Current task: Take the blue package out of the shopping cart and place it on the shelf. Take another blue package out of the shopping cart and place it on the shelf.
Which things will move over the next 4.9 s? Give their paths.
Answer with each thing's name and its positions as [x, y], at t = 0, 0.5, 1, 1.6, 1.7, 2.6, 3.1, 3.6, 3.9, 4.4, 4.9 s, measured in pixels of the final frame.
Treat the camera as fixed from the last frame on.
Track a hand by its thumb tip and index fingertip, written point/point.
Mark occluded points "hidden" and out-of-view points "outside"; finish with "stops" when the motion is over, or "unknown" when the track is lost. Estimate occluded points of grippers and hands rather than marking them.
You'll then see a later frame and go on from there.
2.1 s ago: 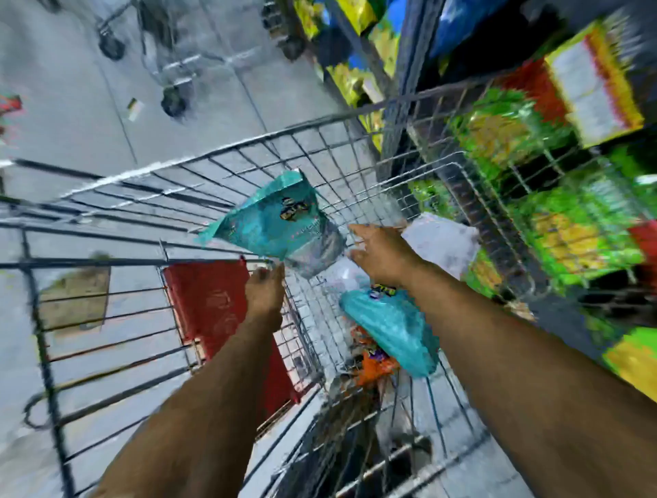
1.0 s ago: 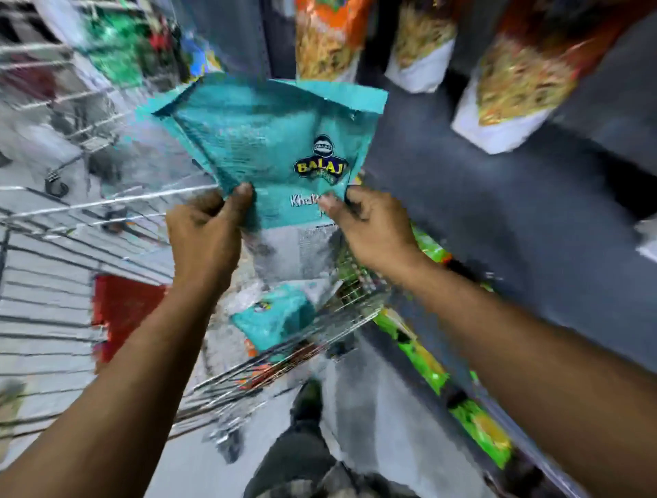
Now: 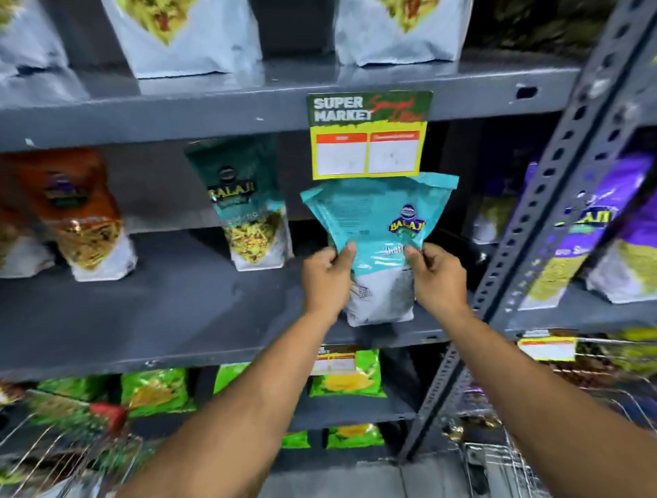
teal Balaji snack bag: [380, 246] [385, 242] [391, 236] [392, 238] [388, 239] hidden hidden hidden hidden hidden hidden
left hand: [351, 245]/[338, 272] [322, 242]/[351, 247] [385, 329]/[377, 309] [375, 315]/[347, 270] [365, 313]/[340, 267] outside outside outside outside outside outside
right hand: [407, 247]/[412, 269] [407, 312]/[422, 296] [412, 242]/[390, 256] [416, 259]/[399, 262] [429, 261]/[408, 264] outside outside outside outside outside outside

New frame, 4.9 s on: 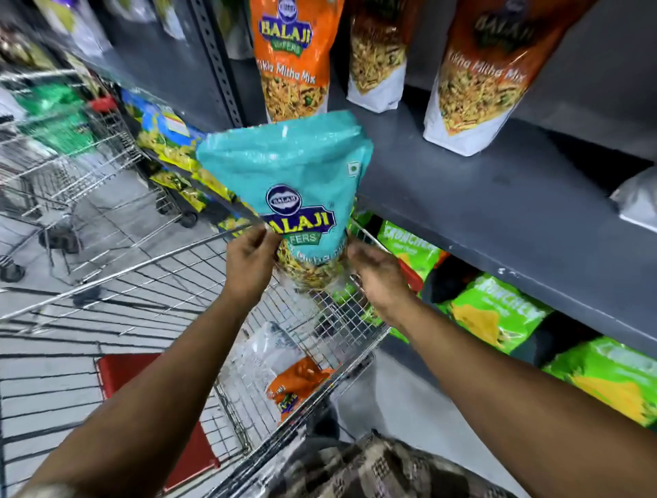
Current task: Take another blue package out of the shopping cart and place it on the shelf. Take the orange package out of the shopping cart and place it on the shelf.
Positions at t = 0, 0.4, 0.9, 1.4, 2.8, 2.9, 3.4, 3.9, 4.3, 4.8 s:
teal Balaji snack bag: [298, 200] [440, 155] outside outside outside outside stops
orange Balaji snack bag: [287, 375] [287, 375] [287, 375] [287, 375] [287, 375] [287, 375] [287, 375] [287, 375] [276, 363] [257, 336]
left hand: [275, 239]/[286, 243] [405, 186]/[398, 219] outside outside outside outside/[636, 237] [257, 303]/[242, 295] [234, 378]/[235, 387] [266, 380]/[267, 380] [234, 347]/[246, 338]
right hand: [344, 252]/[334, 242] [485, 228]/[471, 212] outside outside outside outside [395, 299]/[385, 274] [301, 338]/[297, 329] [313, 350]/[276, 337] [289, 328]/[284, 335]

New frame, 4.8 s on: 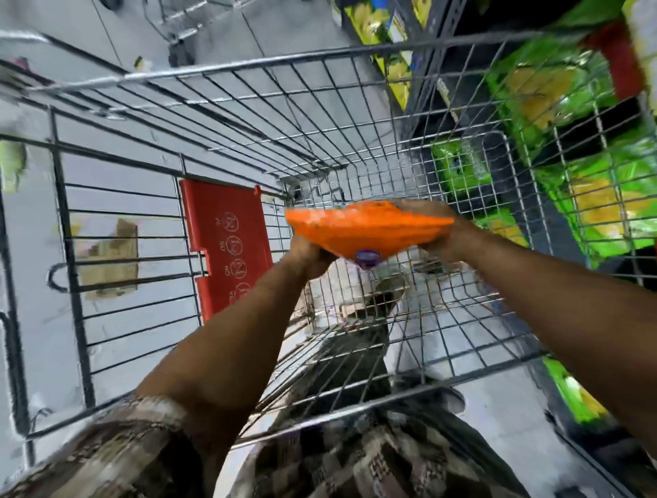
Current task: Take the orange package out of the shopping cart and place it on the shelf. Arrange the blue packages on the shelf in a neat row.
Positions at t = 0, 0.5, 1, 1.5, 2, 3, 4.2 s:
orange Balaji snack bag: [368, 231] [529, 111] hidden hidden hidden hidden hidden
left hand: [333, 224]/[351, 223] [449, 193]/[468, 164] unknown
right hand: [407, 232]/[396, 237] [608, 148]/[581, 136] unknown

